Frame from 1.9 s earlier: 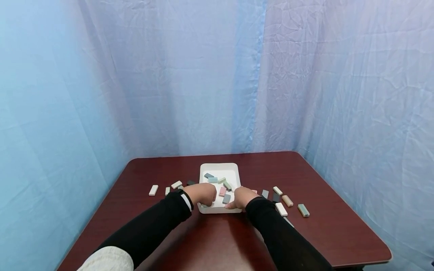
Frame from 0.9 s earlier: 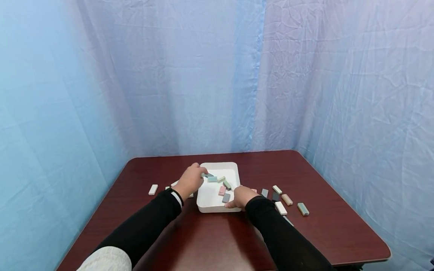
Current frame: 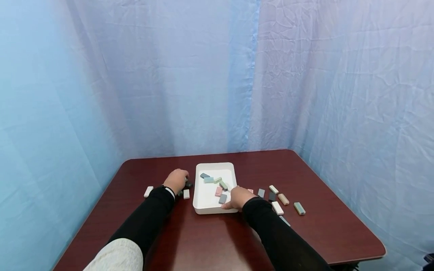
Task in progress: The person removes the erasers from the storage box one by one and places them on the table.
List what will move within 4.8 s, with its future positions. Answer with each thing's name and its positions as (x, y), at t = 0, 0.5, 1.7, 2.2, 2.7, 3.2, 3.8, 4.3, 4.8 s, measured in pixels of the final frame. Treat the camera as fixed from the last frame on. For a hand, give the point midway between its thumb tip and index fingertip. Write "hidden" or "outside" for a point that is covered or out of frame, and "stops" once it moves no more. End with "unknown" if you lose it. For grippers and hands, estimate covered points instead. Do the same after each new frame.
left hand: (187, 179) (185, 181) (223, 199) (212, 200) (209, 188) (176, 179) (141, 185) (141, 193) unknown

